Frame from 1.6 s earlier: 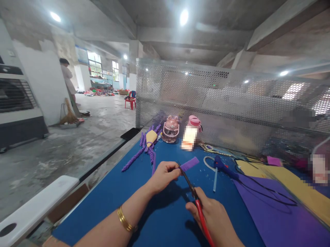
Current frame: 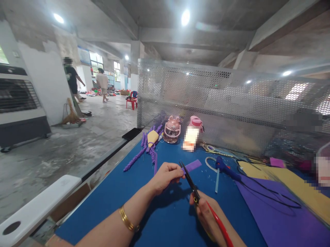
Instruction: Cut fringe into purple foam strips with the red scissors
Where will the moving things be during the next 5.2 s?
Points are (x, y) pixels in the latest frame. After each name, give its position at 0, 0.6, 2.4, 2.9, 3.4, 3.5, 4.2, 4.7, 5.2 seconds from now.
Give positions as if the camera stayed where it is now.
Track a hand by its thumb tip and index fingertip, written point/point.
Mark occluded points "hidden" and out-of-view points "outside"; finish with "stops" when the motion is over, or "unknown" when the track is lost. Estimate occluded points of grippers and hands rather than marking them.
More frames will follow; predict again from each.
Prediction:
purple foam strip: (192, 166) (192, 166) (192, 165) (192, 167) (192, 167) (192, 167) (186, 160) (190, 163) (190, 163)
left hand: (185, 171)/(184, 179) (185, 171)/(184, 179) (184, 170)/(182, 178) (184, 174)/(183, 180) (183, 174)/(183, 180) (183, 173)/(183, 180) (181, 165)/(181, 172) (182, 170)/(182, 177) (183, 170)/(182, 178)
right hand: (201, 197)/(192, 208) (197, 195)/(192, 209) (205, 200)/(190, 207) (196, 206)/(191, 206) (196, 201)/(191, 207) (196, 199)/(191, 207) (192, 209)/(189, 204) (185, 208)/(190, 196) (187, 201)/(191, 197)

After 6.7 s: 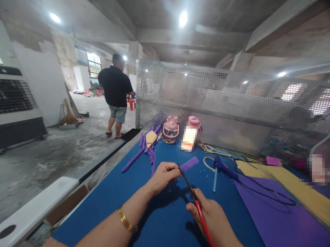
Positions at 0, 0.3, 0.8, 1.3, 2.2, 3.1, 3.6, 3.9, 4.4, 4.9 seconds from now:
right hand: (185, 203)/(189, 196) (181, 206)/(190, 196) (180, 208)/(189, 197) (185, 202)/(190, 196) (192, 199)/(189, 206) (194, 197)/(189, 207) (194, 200)/(189, 206) unknown

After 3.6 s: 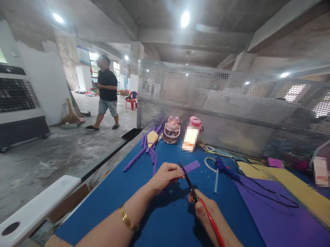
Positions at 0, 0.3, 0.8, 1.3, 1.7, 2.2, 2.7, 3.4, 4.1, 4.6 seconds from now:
left hand: (184, 172)/(184, 179) (184, 172)/(184, 178) (181, 167)/(182, 173) (182, 170)/(181, 176) (182, 170)/(181, 177) (182, 171)/(181, 177) (183, 170)/(180, 177) (183, 172)/(181, 179) stops

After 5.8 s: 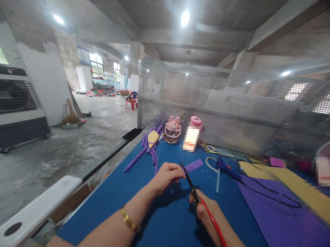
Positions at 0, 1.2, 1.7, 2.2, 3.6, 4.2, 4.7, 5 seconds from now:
right hand: (197, 204)/(191, 206) (198, 200)/(192, 207) (206, 200)/(193, 208) (195, 213)/(189, 204) (189, 206)/(190, 196) (189, 205)/(190, 196) (189, 205)/(191, 197) (184, 210)/(192, 197)

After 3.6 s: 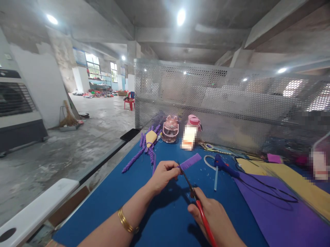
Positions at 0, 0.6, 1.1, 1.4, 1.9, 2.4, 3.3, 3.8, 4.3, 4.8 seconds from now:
right hand: (187, 205)/(189, 195) (187, 203)/(188, 195) (187, 204)/(189, 196) (182, 209)/(190, 196) (181, 210)/(190, 197) (187, 204)/(189, 195) (186, 202)/(188, 198) (190, 201)/(188, 205) unknown

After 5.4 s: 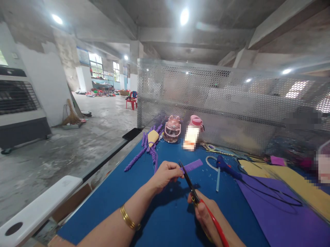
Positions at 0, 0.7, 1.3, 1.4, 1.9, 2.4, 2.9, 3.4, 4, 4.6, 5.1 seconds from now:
right hand: (199, 201)/(190, 208) (199, 197)/(191, 208) (197, 196)/(190, 208) (197, 196)/(190, 208) (197, 198)/(191, 209) (197, 197)/(190, 207) (197, 198)/(190, 208) (197, 212)/(188, 204) (187, 211)/(189, 194) (187, 206)/(190, 193) (189, 205)/(192, 195)

